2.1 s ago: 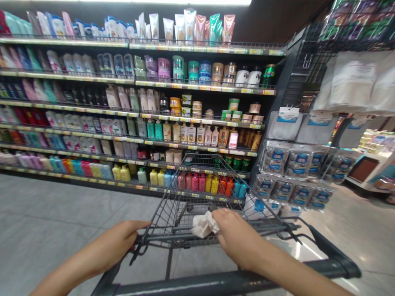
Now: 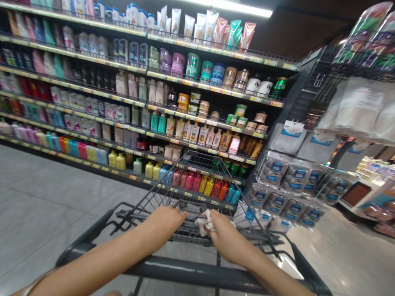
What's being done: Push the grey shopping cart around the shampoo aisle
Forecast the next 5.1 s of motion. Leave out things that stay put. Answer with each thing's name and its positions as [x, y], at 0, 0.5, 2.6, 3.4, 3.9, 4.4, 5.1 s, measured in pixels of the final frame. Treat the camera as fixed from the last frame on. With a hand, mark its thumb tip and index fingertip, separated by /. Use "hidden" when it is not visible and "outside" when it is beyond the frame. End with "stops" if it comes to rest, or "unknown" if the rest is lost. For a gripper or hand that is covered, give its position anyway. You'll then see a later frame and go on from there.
crumpled white wipe: [206, 223] hidden [270, 242] [269, 241] [233, 232] [261, 235] [268, 252]
left hand: [171, 223]/[185, 218] [173, 226]/[182, 221] [174, 222]/[183, 217] [173, 221]/[184, 216] [177, 223]/[187, 215] [175, 221]/[184, 217] [147, 221]/[160, 214]

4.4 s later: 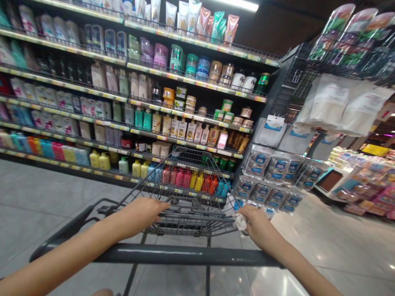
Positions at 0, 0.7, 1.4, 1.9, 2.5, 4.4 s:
grey shopping cart: [182, 214] [174, 215] [169, 216] [165, 217] [161, 218] [165, 218]
crumpled white wipe: [240, 222] [244, 236] [242, 230] [220, 217] [216, 205] hidden
left hand: [157, 217]/[166, 212] [126, 219]/[142, 211] [187, 246]/[197, 225] [184, 249]/[195, 222] [192, 234]/[195, 229] [188, 237]/[194, 228]
right hand: [249, 226]/[235, 222] [247, 238]/[236, 236] [243, 231]/[235, 228] [220, 218]/[216, 212] [214, 207]/[207, 204] unknown

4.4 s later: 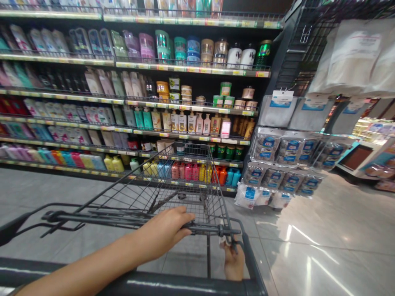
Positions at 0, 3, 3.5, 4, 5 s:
grey shopping cart: [164, 214] [156, 214] [155, 213] [154, 216] [157, 214]
crumpled white wipe: hidden hidden [256, 244] [245, 250] [217, 246]

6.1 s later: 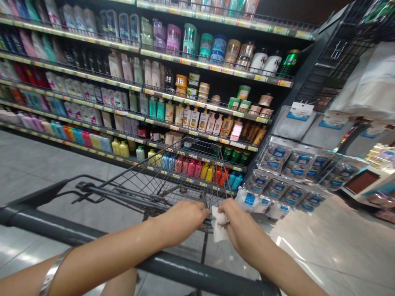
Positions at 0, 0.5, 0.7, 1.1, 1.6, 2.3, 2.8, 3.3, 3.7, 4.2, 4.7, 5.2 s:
grey shopping cart: [170, 206] [169, 204] [170, 203] [171, 204] [170, 203] [167, 202] [167, 201] [169, 200] [165, 201] [171, 205] [189, 206] [192, 206]
crumpled white wipe: [220, 224] [209, 228] [219, 229] [242, 232] [221, 228] [221, 232] [238, 233] [231, 230] [200, 218] [212, 226] [244, 216] [212, 212]
left hand: [201, 225]/[204, 220] [199, 225]/[202, 222] [200, 227]/[202, 220] [202, 227]/[205, 220] [200, 226]/[203, 220] [192, 223]/[187, 218] [192, 222]/[188, 218] [188, 222]/[184, 217] [189, 222]/[186, 217] [160, 199]/[162, 197] [155, 207]/[157, 204] [167, 212]/[166, 209]
right hand: [232, 225]/[217, 218] [217, 235]/[208, 229] [231, 236]/[219, 241] [261, 240]/[245, 241] [232, 233]/[218, 234] [236, 238]/[220, 240] [254, 240]/[238, 239] [241, 233]/[226, 232] [206, 222]/[196, 208] [224, 229]/[216, 231] [257, 220]/[239, 212] [219, 213]/[207, 199]

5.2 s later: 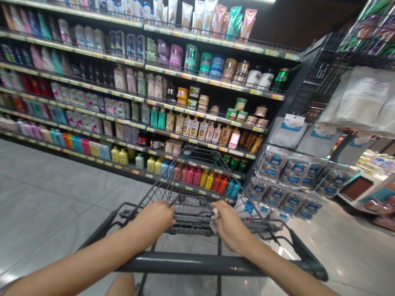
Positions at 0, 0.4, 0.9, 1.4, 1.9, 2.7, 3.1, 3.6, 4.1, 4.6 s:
grey shopping cart: [195, 214] [195, 213] [197, 215] [194, 215] [192, 214] [192, 215] [193, 217] [209, 223] [228, 229] [228, 227]
crumpled white wipe: [215, 220] [223, 219] [239, 221] [213, 222] [210, 220] [188, 216] [196, 224] [230, 235] [229, 250] [206, 269]
left hand: [171, 220]/[170, 218] [169, 220]/[169, 218] [169, 220]/[169, 220] [169, 221]/[169, 218] [167, 221]/[168, 218] [169, 221]/[169, 220] [174, 231]/[175, 223] [168, 232]/[166, 241] [186, 243]/[186, 265] [184, 249]/[190, 266]
right hand: [221, 221]/[209, 208] [226, 227]/[217, 220] [242, 227]/[229, 212] [214, 224]/[203, 208] [209, 222]/[201, 205] [192, 214]/[187, 210] [201, 218]/[195, 217] [235, 227]/[230, 233] [243, 257]/[215, 243] [225, 282]/[192, 256]

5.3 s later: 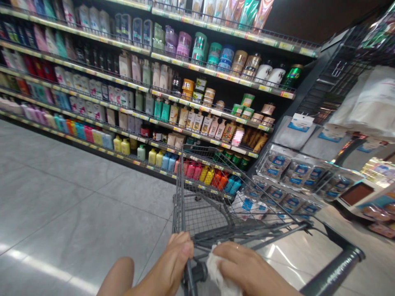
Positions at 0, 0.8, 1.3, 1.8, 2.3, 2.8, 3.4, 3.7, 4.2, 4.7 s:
crumpled white wipe: [219, 271] [240, 241] [207, 254] [209, 254] [194, 251] [217, 248] [239, 231] [220, 237] [224, 237] [252, 225]
right hand: [218, 276]/[215, 279] [256, 251]/[231, 234] [213, 267]/[192, 265] [215, 258]/[211, 268] [198, 259]/[188, 248] [227, 245]/[214, 249] [242, 235]/[234, 227] [223, 243]/[214, 235] [230, 246]/[218, 242] [260, 231]/[249, 230]

